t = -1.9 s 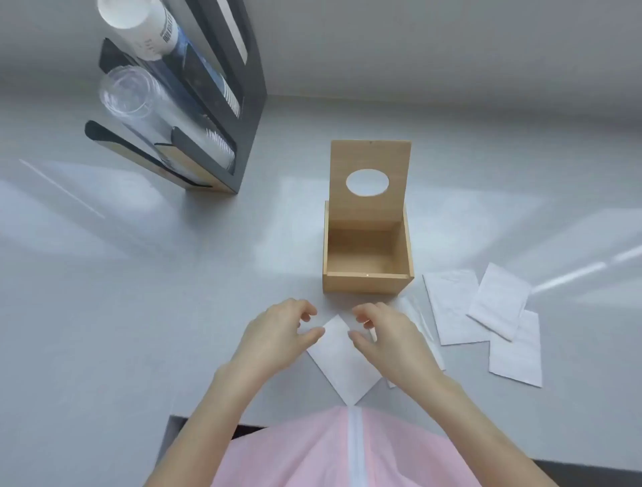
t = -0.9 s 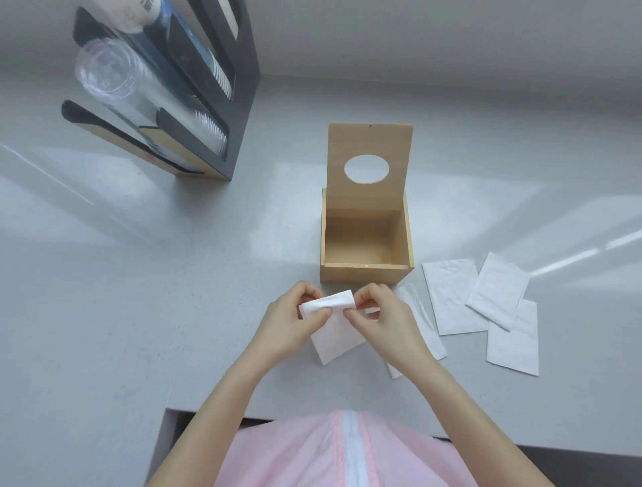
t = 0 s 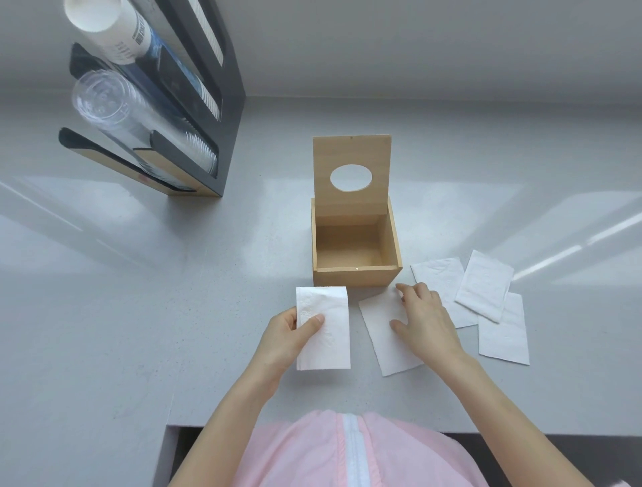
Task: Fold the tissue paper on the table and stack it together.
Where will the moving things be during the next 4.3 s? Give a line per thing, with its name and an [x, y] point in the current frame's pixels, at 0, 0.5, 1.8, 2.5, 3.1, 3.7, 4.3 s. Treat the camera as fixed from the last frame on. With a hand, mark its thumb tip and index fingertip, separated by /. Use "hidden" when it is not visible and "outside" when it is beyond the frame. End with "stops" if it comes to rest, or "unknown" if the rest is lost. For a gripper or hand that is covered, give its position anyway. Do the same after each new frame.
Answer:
white folded tissue: [393, 331] [380, 334] [325, 339] [464, 344] [496, 343] [486, 347] hidden
white folded tissue: [485, 286] [485, 286] [485, 286] [483, 286] [487, 286] [546, 333] [473, 344]
left hand: [322, 313]/[329, 315] [307, 312]/[321, 314] [322, 321]/[332, 319] [424, 322]/[431, 317] [449, 319]/[450, 313] [443, 322]/[453, 319] [448, 315]/[470, 315]
right hand: [395, 314]/[397, 280] [383, 311]/[379, 304] [351, 296]/[357, 282] [489, 279]/[500, 251] [503, 274]/[498, 267] [531, 302]/[535, 300] [466, 312]/[447, 307]

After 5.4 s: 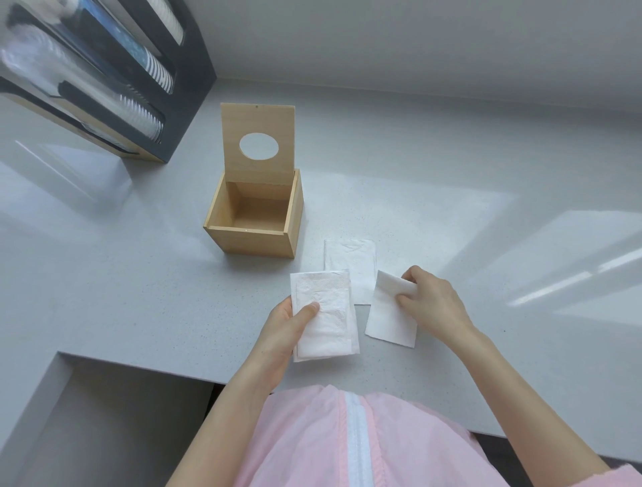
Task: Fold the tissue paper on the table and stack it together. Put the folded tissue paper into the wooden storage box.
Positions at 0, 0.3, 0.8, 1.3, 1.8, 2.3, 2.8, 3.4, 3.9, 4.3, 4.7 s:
white folded tissue: [394, 309] [387, 289] [330, 319] [321, 317] [318, 317] [313, 316] hidden hidden hidden hidden hidden
white folded tissue: [350, 269] [350, 269] [350, 269] [350, 269] [350, 269] [374, 273] [315, 317] [279, 312] [242, 255] [243, 246] [247, 207]
left hand: [317, 302]/[327, 295] [310, 299]/[327, 294] [307, 290]/[335, 292] [311, 303]/[325, 297] [308, 302]/[322, 297] [302, 302]/[318, 298] [301, 297]/[319, 296] [265, 296]/[280, 289] [230, 249]/[241, 231] [213, 221]/[216, 215] [218, 192]/[213, 188]
right hand: [404, 292]/[400, 285] [402, 278]/[391, 276] [334, 292]/[329, 289] [348, 254]/[347, 244] [359, 265]/[365, 257] [383, 251]/[383, 231] [322, 297]/[321, 299] [289, 289]/[290, 287] [256, 277]/[267, 270] [277, 260]/[272, 256] [281, 195]/[283, 196]

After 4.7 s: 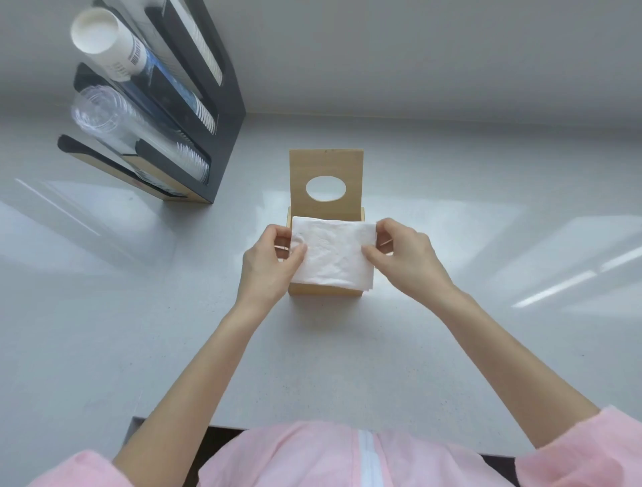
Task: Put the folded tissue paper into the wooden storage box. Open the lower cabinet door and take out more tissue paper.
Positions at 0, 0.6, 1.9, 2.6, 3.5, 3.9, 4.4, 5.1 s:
white folded tissue: [333, 253] [329, 251] [324, 256] [323, 262] hidden hidden hidden hidden
grey cabinet door: hidden hidden hidden hidden outside outside outside [297, 444]
left hand: [301, 240]/[296, 236] [301, 238]/[301, 234] [307, 260]/[292, 274] [309, 276]/[303, 247] outside/[226, 432] outside/[236, 486] outside/[286, 457] [331, 454]/[321, 423]
right hand: [367, 239]/[368, 240] [367, 238]/[361, 247] [345, 254]/[351, 267] [338, 291]/[330, 256] [296, 484]/[289, 414] outside/[291, 479] outside/[343, 450] [388, 446]/[376, 414]

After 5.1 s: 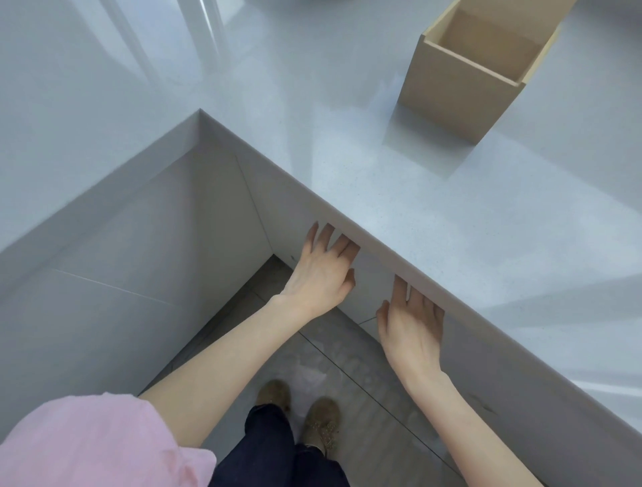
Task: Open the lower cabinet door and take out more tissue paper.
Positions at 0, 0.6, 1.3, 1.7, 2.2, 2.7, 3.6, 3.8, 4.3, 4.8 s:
grey cabinet door: [316, 246] [295, 258] [217, 267] [178, 268] [171, 261] [160, 242] stops
left hand: [338, 283]/[345, 253] [320, 291]/[317, 279] [206, 327]/[218, 305] [141, 314]/[164, 291] [115, 307]/[140, 281] [184, 301]/[199, 258] [292, 248]/[296, 212] [298, 243]/[303, 211] [321, 220]/[313, 205] [332, 224]/[321, 209]
right hand: [394, 319]/[404, 282] [351, 348]/[342, 315] [197, 400]/[196, 360] [101, 389]/[137, 334] [76, 386]/[110, 329] [192, 346]/[229, 299] [300, 269]/[328, 239] [308, 261]/[335, 237] [346, 240]/[368, 243] [344, 236]/[358, 238]

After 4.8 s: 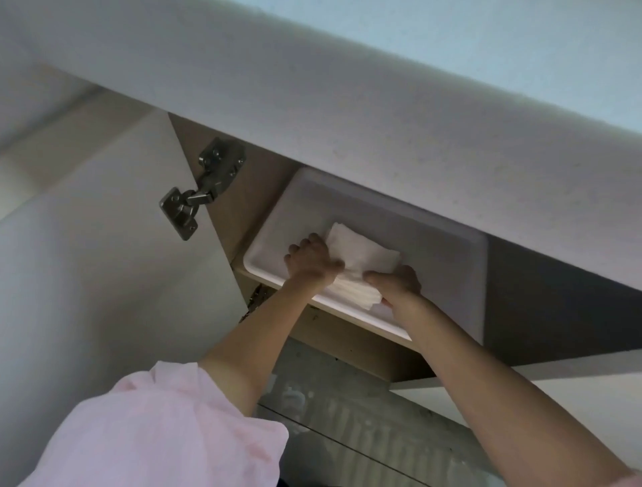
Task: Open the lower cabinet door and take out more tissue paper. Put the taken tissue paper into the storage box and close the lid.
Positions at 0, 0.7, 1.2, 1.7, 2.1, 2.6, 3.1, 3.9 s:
stack of white tissues: [359, 262] [372, 418] hidden hidden hidden hidden hidden hidden
left hand: [341, 261]/[315, 242] [329, 383]/[315, 354] unknown
right hand: [366, 273]/[382, 272] [385, 403]/[391, 361] unknown

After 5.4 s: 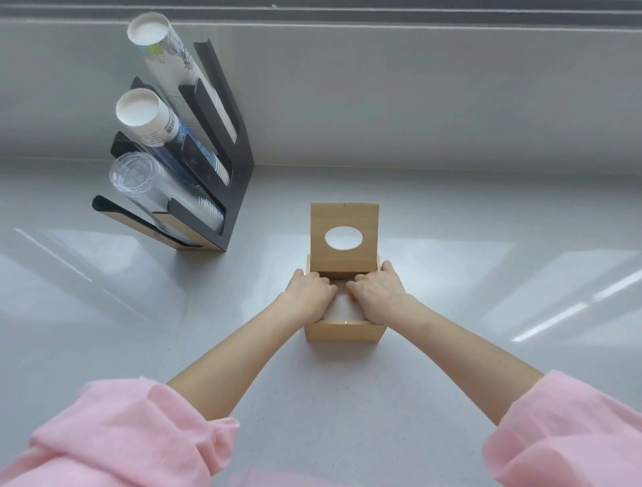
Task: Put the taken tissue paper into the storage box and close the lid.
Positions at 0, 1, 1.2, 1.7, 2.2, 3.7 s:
stack of white tissues: [343, 303] [337, 288] [337, 288] [337, 288] [337, 288] hidden
wooden box lid with oval hole: [343, 238] [343, 238] [344, 237] [342, 232] [342, 256] [340, 274]
left hand: [315, 294]/[321, 291] [328, 222]/[323, 180] [325, 219]/[322, 202] [318, 214]/[322, 208] [314, 257]/[320, 247] [313, 299]/[319, 288]
right hand: [368, 293]/[358, 292] [361, 220]/[359, 181] [364, 212]/[360, 191] [375, 206]/[360, 198] [372, 257]/[361, 252] [365, 304]/[357, 282]

